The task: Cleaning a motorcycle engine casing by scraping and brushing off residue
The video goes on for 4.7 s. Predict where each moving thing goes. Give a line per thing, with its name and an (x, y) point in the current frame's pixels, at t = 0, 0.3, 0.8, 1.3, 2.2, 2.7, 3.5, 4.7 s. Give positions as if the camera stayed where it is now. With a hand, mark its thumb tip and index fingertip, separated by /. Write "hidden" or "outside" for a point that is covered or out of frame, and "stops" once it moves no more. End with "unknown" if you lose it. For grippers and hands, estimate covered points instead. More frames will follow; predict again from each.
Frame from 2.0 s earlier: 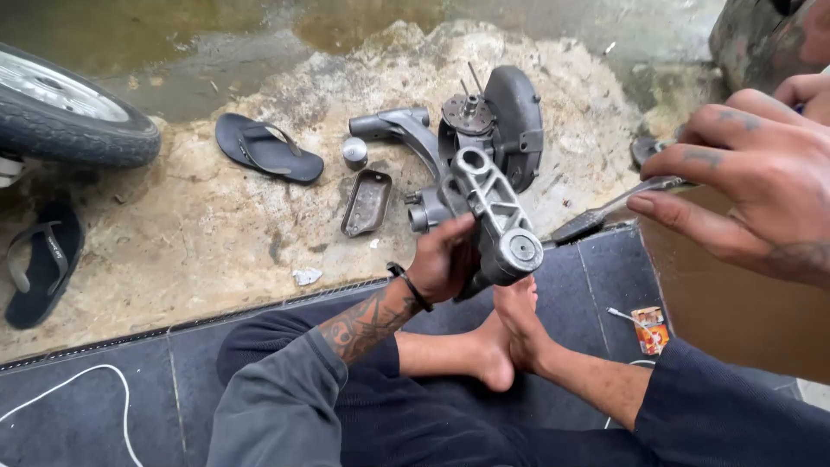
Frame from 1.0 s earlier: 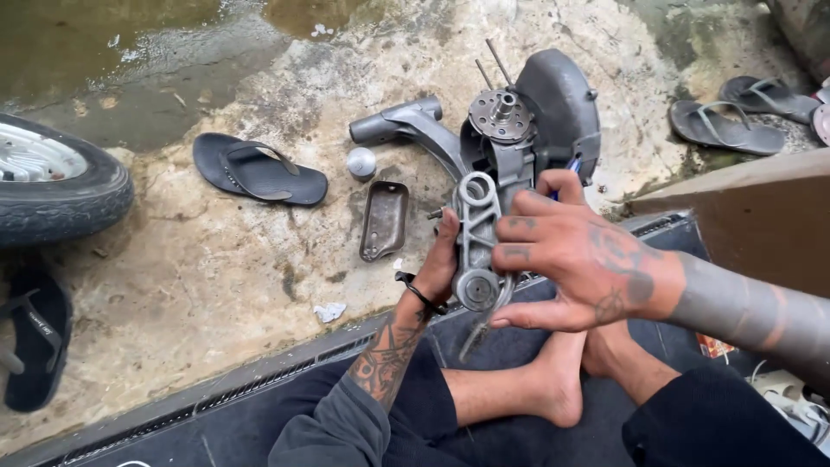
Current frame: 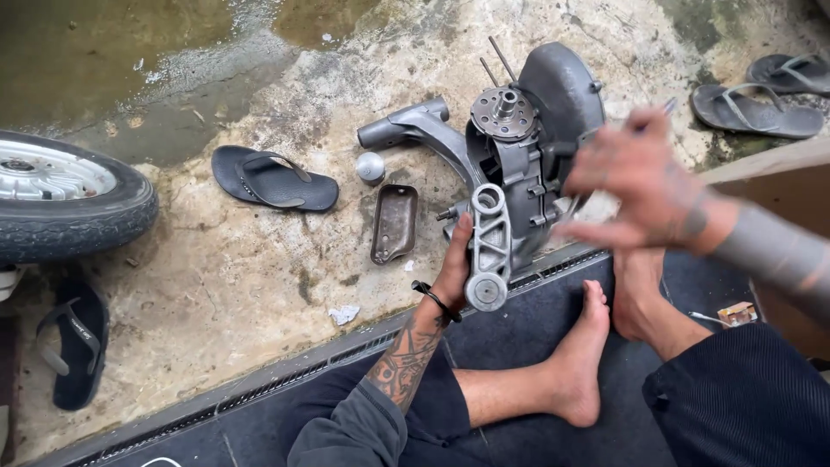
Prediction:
silver metal suspension link with lattice ribs: (489, 246) (497, 255) (496, 256) (494, 256) (499, 264) (501, 262) (491, 262) (499, 257)
blue-handled toothbrush: (607, 184) (621, 161) (552, 240) (577, 150) (553, 224) (587, 156) (569, 205) (544, 226)
left hand: (471, 221)/(504, 229) (478, 227)/(510, 233) (477, 225)/(509, 227) (468, 219)/(484, 213) (479, 220)/(513, 224) (480, 221)/(516, 227) (468, 219)/(502, 219) (471, 217)/(504, 215)
right hand: (547, 234)/(579, 200) (552, 221)/(574, 189) (523, 279)/(552, 245) (523, 231)/(542, 201) (523, 256)/(536, 216) (526, 208)/(555, 177) (529, 259)/(547, 225) (513, 252)/(536, 216)

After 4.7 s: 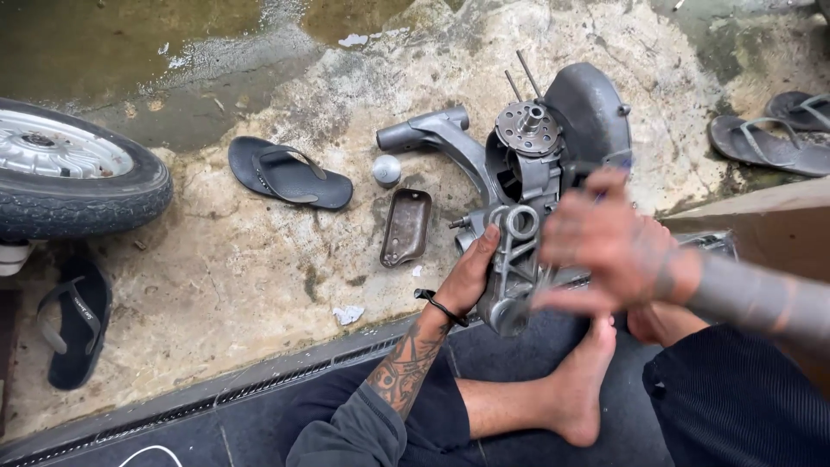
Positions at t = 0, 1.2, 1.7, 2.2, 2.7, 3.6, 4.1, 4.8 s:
silver metal suspension link with lattice ribs: (515, 269) (506, 277) (495, 274) (488, 262) (498, 264) (477, 238) (493, 247) (491, 239)
blue-handled toothbrush: (571, 243) (624, 147) (557, 256) (607, 146) (556, 243) (587, 210) (589, 176) (609, 213)
left hand: (492, 227)/(522, 227) (487, 237)/(523, 245) (473, 230)/(515, 236) (463, 222)/(512, 258) (469, 223)/(509, 229) (432, 228)/(441, 202) (456, 216)/(497, 215) (461, 213)/(499, 217)
right hand: (537, 266)/(562, 232) (554, 221)/(578, 188) (526, 288)/(557, 253) (538, 230)/(565, 196) (520, 291)/(549, 256) (531, 238)/(558, 233) (540, 247)/(553, 230) (522, 247)/(557, 235)

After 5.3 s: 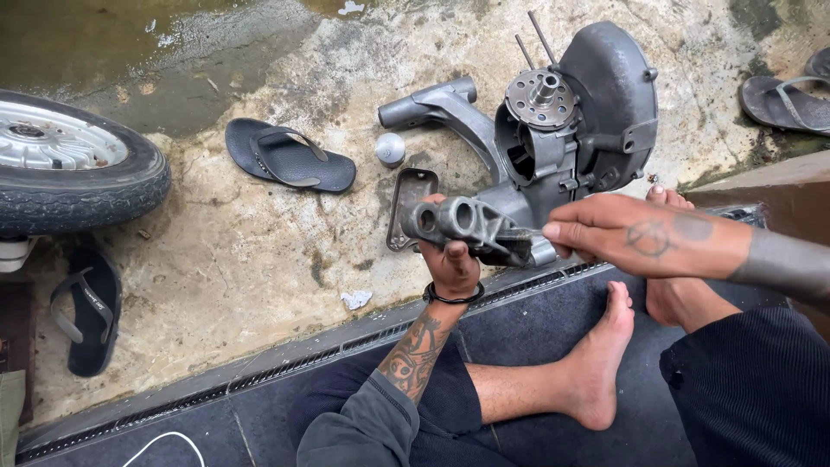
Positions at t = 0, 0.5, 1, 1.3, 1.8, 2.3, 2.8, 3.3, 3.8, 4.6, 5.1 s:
silver metal suspension link with lattice ribs: (477, 230) (480, 220) (482, 221) (481, 228) (481, 239) (497, 235) (492, 228) (494, 234) (496, 240) stops
blue-handled toothbrush: (616, 231) (622, 141) (612, 198) (618, 231) (622, 240) (649, 207) (594, 228) (590, 197) (643, 109) (582, 211) (588, 169)
left hand: (449, 241)/(447, 198) (443, 209)/(468, 190) (455, 211)/(471, 194) (478, 241)/(472, 217) (505, 279)/(469, 215) (478, 218)/(490, 222) (462, 192)/(504, 199) (467, 192)/(501, 204) (472, 199)/(503, 202) (480, 199)/(516, 202) (479, 199)/(516, 209)
right hand: (539, 237)/(573, 259) (548, 204)/(556, 198) (563, 192)/(568, 193) (547, 222)/(577, 248) (553, 251)/(579, 280) (596, 204)/(560, 194) (551, 245)/(533, 226) (553, 244)/(537, 239) (559, 203)/(562, 190) (546, 238)/(545, 229) (537, 237)/(536, 238)

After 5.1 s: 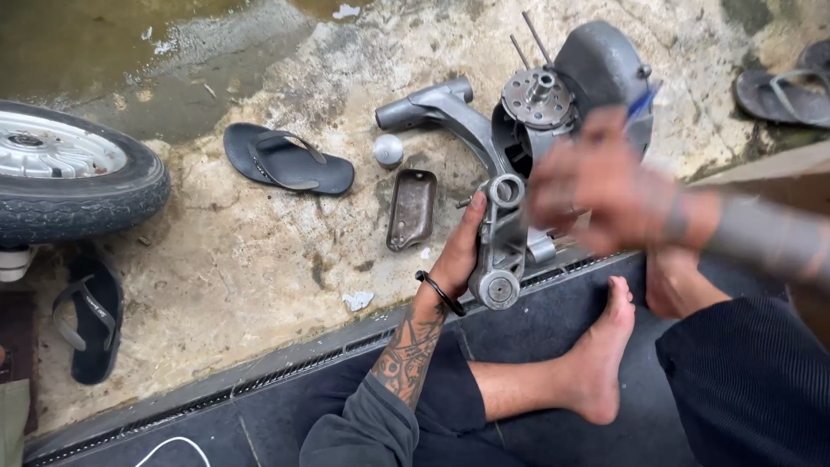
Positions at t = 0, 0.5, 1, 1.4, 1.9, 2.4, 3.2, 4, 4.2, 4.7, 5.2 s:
silver metal suspension link with lattice ribs: (502, 241) (509, 248) (505, 250) (496, 238) (491, 235) (502, 242) (506, 247) (494, 244) (489, 243) (487, 245) (478, 236)
blue-handled toothbrush: (587, 166) (610, 133) (566, 232) (578, 213) (580, 171) (552, 228) (612, 95) (608, 148) (579, 193) (600, 155) (591, 151)
left hand: (479, 199)/(517, 208) (486, 202)/(522, 203) (482, 203)/(519, 210) (472, 197)/(512, 212) (466, 194)/(513, 199) (483, 200)/(520, 207) (481, 206)/(513, 205) (470, 202)/(516, 218) (461, 197)/(508, 221) (463, 198)/(520, 231) (455, 195)/(512, 227)
right hand: (538, 235)/(537, 236) (542, 192)/(544, 191) (557, 254)/(544, 266) (553, 254)/(537, 256) (523, 234)/(524, 234) (529, 272)/(521, 273) (540, 182)/(535, 186) (542, 214)/(542, 208) (543, 218)/(531, 221) (537, 201)/(535, 192) (526, 233)/(527, 226)

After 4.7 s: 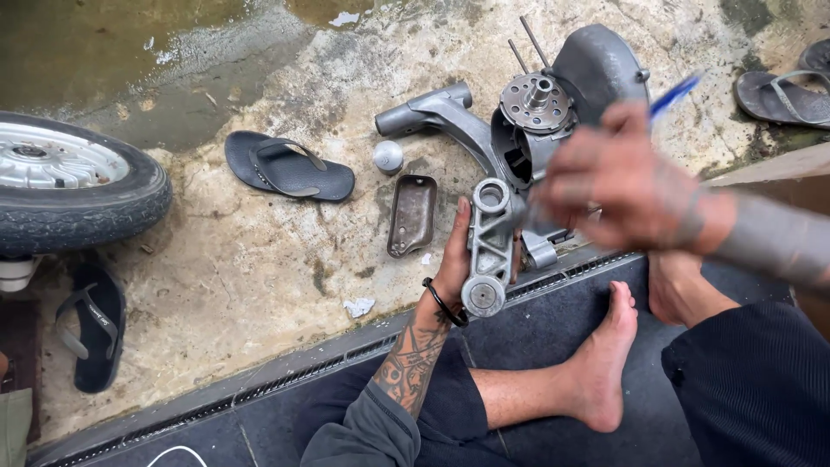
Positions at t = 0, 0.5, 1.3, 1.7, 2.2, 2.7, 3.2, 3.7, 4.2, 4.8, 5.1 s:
silver metal suspension link with lattice ribs: (488, 246) (478, 237) (493, 236) (498, 242) (507, 249) (511, 258) (508, 263) (502, 253) (454, 215) (456, 198) (473, 209)
blue-handled toothbrush: (600, 156) (591, 151) (552, 239) (578, 176) (569, 218) (612, 134) (618, 135) (614, 144) (559, 215) (597, 191) (590, 224)
left hand: (463, 200)/(520, 232) (455, 196)/(513, 228) (460, 193)/(512, 199) (470, 199)/(515, 205) (480, 204)/(522, 217) (485, 209)/(528, 226) (487, 209)/(531, 217) (475, 205)/(523, 218) (405, 206)/(441, 176) (451, 217)/(460, 186) (512, 246)/(499, 208)
right hand: (537, 202)/(535, 193) (526, 234)/(527, 228) (528, 268)/(513, 277) (521, 253)/(513, 255) (527, 247)/(528, 248) (534, 197)/(537, 189) (553, 203)/(555, 190) (538, 212)/(544, 199) (517, 251)/(515, 234) (546, 186)/(542, 187) (551, 194)/(559, 211)

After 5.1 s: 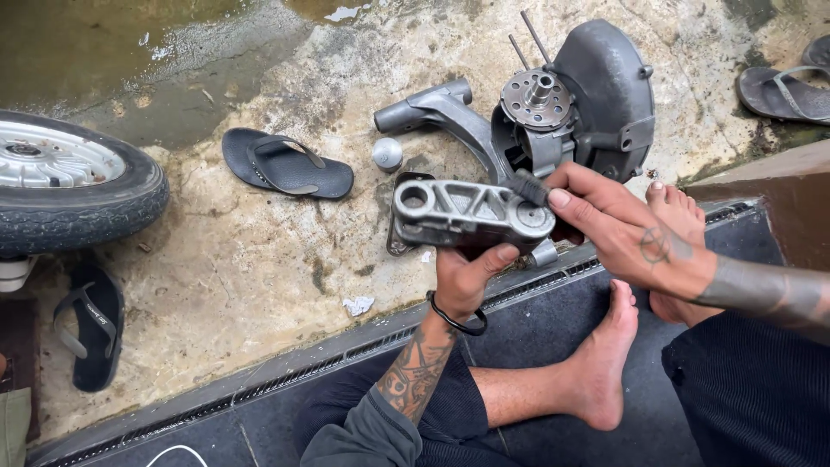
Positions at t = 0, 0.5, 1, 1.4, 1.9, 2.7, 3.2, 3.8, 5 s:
silver metal suspension link with lattice ribs: (472, 211) (512, 272) (488, 279) (500, 294) (500, 290) (496, 289) (503, 294) (508, 302) (509, 302)
blue-handled toothbrush: (590, 227) (598, 241) (612, 227) (589, 206) (606, 134) (590, 149) (586, 161) (591, 149) (584, 163)
left hand: (511, 249)/(499, 210) (529, 298)/(467, 254) (550, 292)/(516, 231) (553, 290)/(507, 242) (554, 273)/(513, 243) (548, 275)/(503, 240) (551, 289)/(507, 242) (562, 295)/(513, 245) (563, 299)/(519, 248)
right hand: (551, 197)/(560, 214) (582, 209)/(565, 219) (569, 209)/(553, 219) (553, 223)/(566, 245) (550, 181)/(594, 182) (540, 205)/(584, 202) (541, 204)/(582, 204) (546, 206)/(578, 202) (543, 223)/(578, 211)

